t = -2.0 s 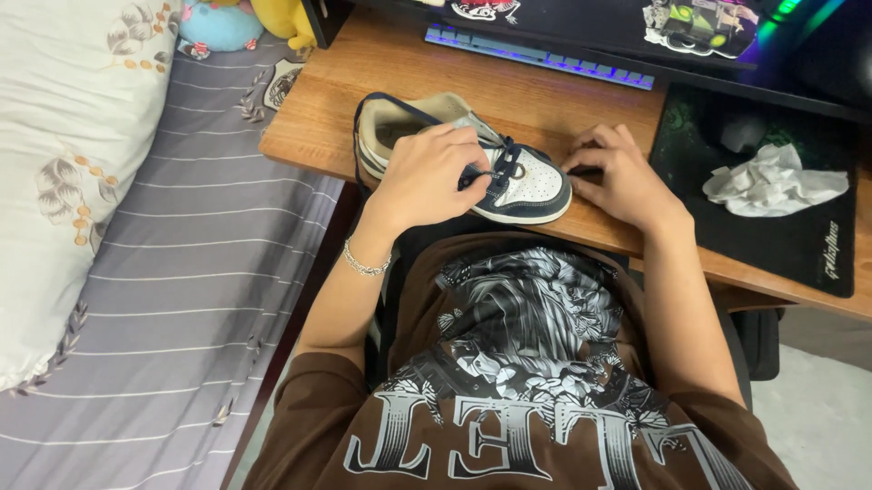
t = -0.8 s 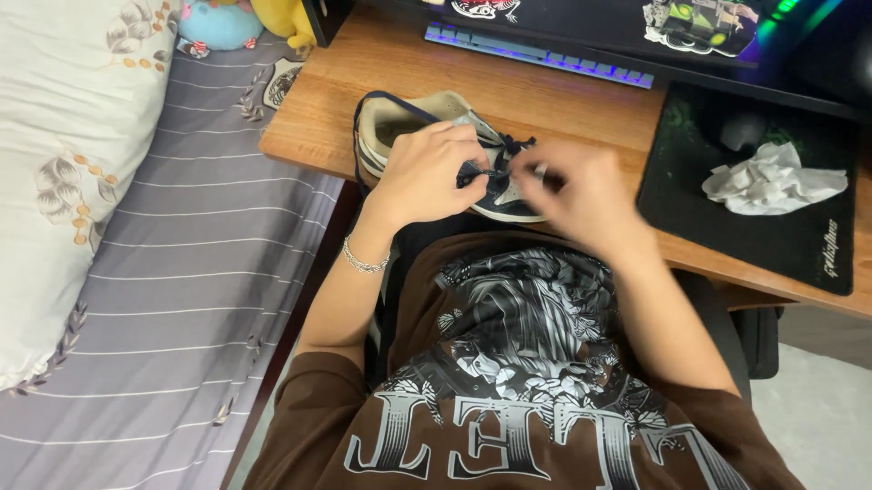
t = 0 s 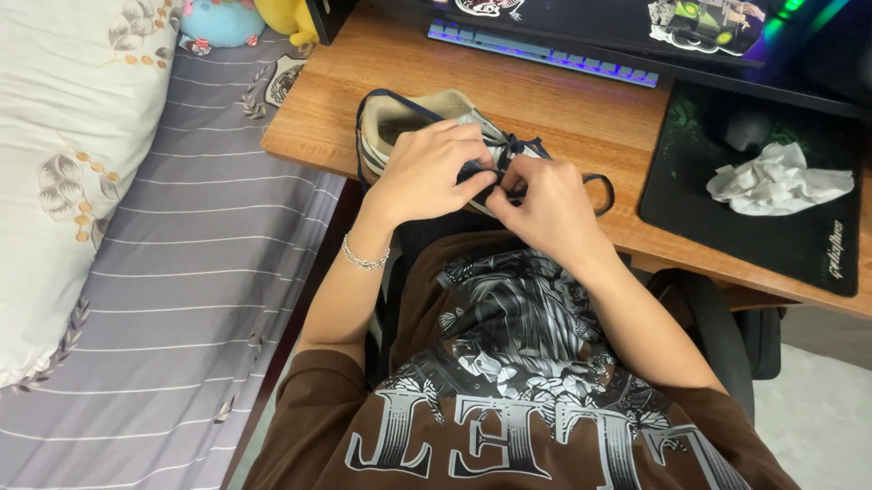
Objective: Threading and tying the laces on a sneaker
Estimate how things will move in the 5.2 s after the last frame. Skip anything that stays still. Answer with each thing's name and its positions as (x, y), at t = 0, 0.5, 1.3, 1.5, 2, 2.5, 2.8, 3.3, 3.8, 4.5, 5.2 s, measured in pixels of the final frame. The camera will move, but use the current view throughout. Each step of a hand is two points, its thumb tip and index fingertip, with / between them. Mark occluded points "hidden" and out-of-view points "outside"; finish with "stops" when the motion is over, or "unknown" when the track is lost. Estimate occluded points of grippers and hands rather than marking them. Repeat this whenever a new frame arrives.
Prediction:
navy and white sneaker: (469, 155) (469, 156) (468, 154) (469, 154) (470, 157) (481, 174) (491, 185) stops
navy shoelace: (503, 162) (502, 161) (500, 168) (502, 169) (517, 174) (538, 188) (506, 200) (495, 207) (516, 202) (506, 201) (502, 203)
left hand: (490, 174)/(484, 171) (489, 174)/(481, 170) (487, 174)/(480, 172) (486, 180)/(481, 172) (495, 181)/(482, 178) (491, 202)/(483, 200) (500, 216)/(494, 210) (491, 223)/(481, 205) (495, 228)/(480, 202) (494, 227)/(479, 202) (503, 225)/(482, 200)
right hand: (497, 190)/(507, 189) (493, 196)/(502, 196) (497, 187)/(508, 183) (501, 186)/(513, 176) (571, 184)/(587, 165) (619, 115)/(639, 130) (503, 190)/(506, 175) (496, 213)/(494, 204) (513, 176)/(520, 168) (506, 204)/(501, 182) (507, 204)/(513, 198)

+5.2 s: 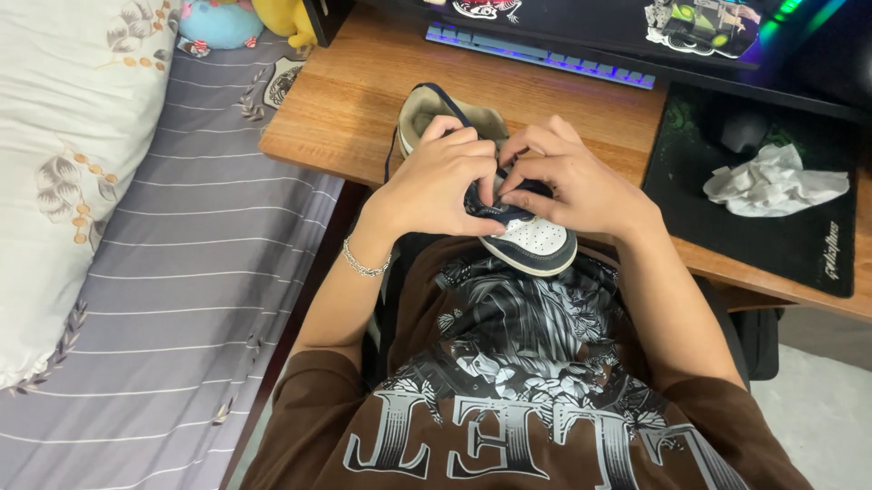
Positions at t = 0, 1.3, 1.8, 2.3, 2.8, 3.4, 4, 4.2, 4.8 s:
navy shoelace: (500, 204) (503, 213) (516, 193) (519, 196) (527, 197) (567, 232) (566, 240) (569, 241) (532, 230)
left hand: (501, 226)/(480, 202) (494, 231)/(475, 207) (498, 238)/(467, 211) (479, 236)/(454, 211) (463, 234)/(444, 212) (494, 190)/(495, 183) (519, 179)/(493, 187) (515, 182)/(493, 185) (514, 171)/(500, 170)
right hand: (505, 205)/(511, 199) (494, 211)/(493, 203) (596, 99)/(604, 105) (636, 156)/(654, 137) (837, 59)/(821, 84) (726, 126)/(642, 148) (597, 119)/(584, 154) (578, 132)/(618, 150) (564, 152)/(565, 135)

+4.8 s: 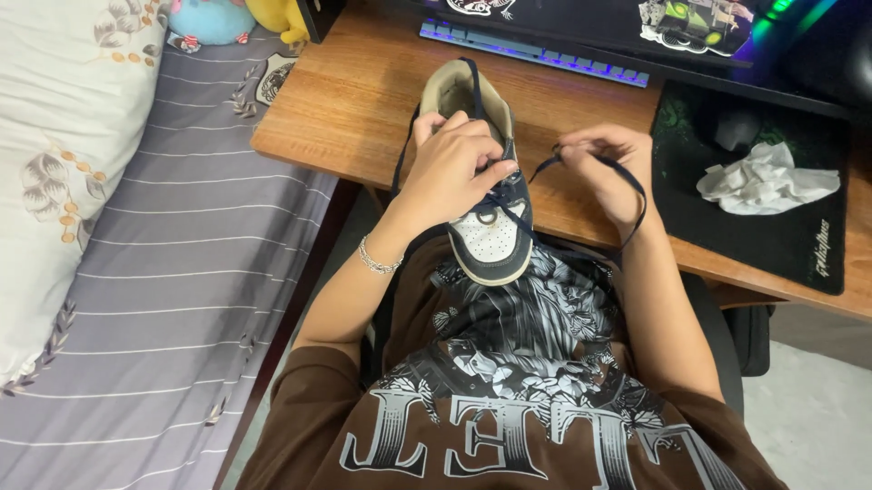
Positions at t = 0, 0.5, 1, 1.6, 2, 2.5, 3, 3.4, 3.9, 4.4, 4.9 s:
navy shoelace: (529, 229) (524, 223) (521, 206) (519, 202) (518, 200) (515, 198) (514, 196) (514, 195) (503, 194) (509, 196) (496, 191)
left hand: (510, 169)/(496, 168) (506, 161)/(488, 177) (518, 174)/(498, 177) (517, 174)/(503, 176) (513, 173)/(503, 175) (510, 172)/(499, 178) (502, 178)/(495, 176) (502, 177)/(492, 174) (476, 163)/(468, 167) (504, 175)/(499, 173) (434, 118)/(429, 123)
right hand: (560, 150)/(561, 134) (577, 139)/(568, 135) (525, 172)/(533, 153) (525, 173)/(549, 171) (521, 177)/(546, 180) (514, 178)/(547, 182) (514, 178)/(539, 173) (506, 197)/(503, 161) (540, 178)/(512, 151) (552, 168)/(507, 150) (554, 163)/(516, 158)

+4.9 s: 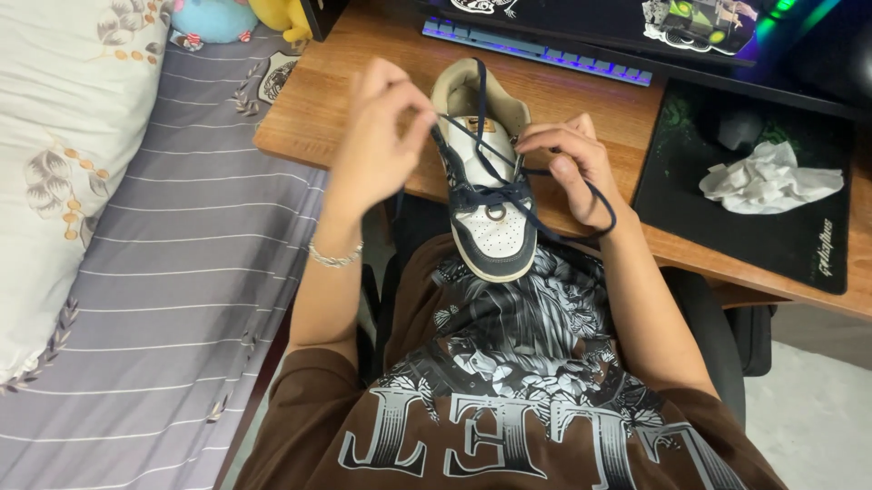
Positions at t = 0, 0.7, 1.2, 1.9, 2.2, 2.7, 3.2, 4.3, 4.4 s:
navy shoelace: (497, 186) (506, 191) (491, 176) (481, 161) (482, 162) (487, 173) (488, 191) (527, 161) (527, 163)
left hand: (435, 113)/(430, 118) (507, 162)/(502, 149) (432, 101)/(426, 100) (322, 41)/(333, 44) (353, 46)/(360, 45) (433, 87)/(444, 76) (478, 172)/(473, 167) (495, 167)/(472, 165) (493, 160)/(461, 162)
right hand: (556, 158)/(518, 153) (557, 153)/(516, 157) (541, 158)/(514, 158) (526, 164)/(512, 158) (516, 167)/(511, 163) (518, 156)/(506, 157) (489, 160)/(483, 134) (607, 127)/(606, 125) (596, 143)/(604, 135)

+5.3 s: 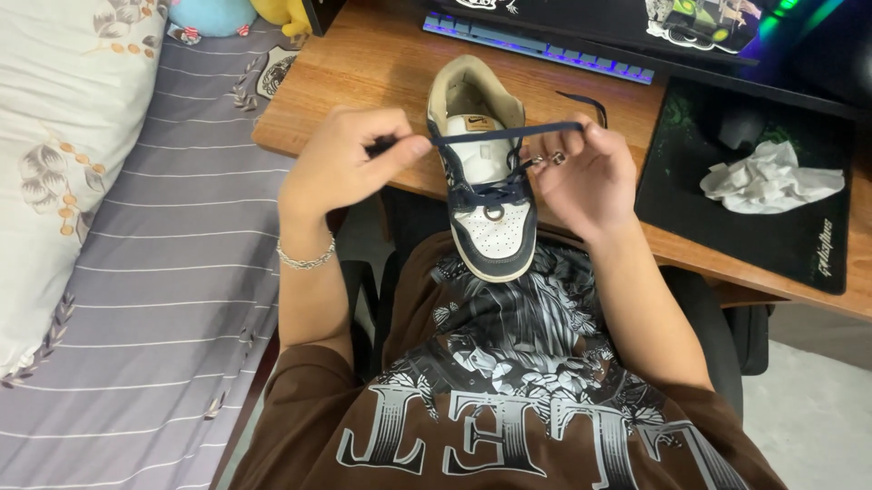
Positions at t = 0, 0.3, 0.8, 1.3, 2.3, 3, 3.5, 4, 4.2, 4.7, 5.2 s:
navy shoelace: (500, 136) (494, 124) (489, 129) (486, 173) (485, 193) (462, 193) stops
left hand: (428, 140)/(405, 159) (387, 107)/(381, 124) (329, 64)/(335, 69) (313, 68)/(335, 59) (446, 187)/(443, 193) (443, 184)/(443, 188) (450, 190)/(444, 189) (457, 189)/(451, 178) (447, 190)/(457, 180) (452, 182)/(460, 167) (456, 190)/(450, 185)
right hand: (594, 130)/(579, 156) (600, 131)/(603, 169) (602, 159)/(600, 195) (593, 140)/(572, 183) (500, 162)/(504, 158) (474, 184)/(462, 176) (473, 184)/(463, 178) (472, 183)/(463, 174) (471, 182)/(463, 177) (473, 184)/(464, 177) (470, 176)/(470, 183)

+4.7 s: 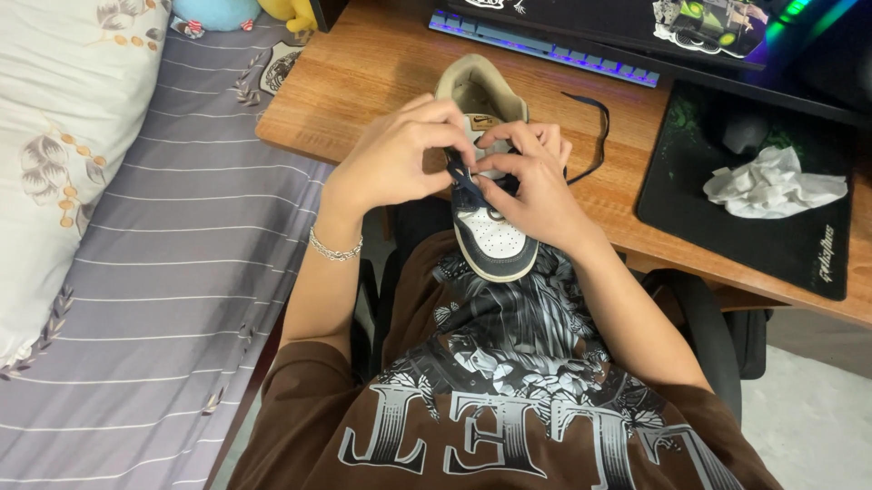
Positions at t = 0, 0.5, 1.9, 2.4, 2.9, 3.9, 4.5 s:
navy shoelace: (466, 186) (470, 188) hidden hidden (538, 167) (537, 143) (545, 136)
left hand: (458, 180)/(466, 164) (461, 188)/(455, 183) (459, 198)/(461, 176) (483, 181)/(481, 169) (489, 172)/(481, 182) (497, 163)/(495, 163) (488, 150)/(494, 152)

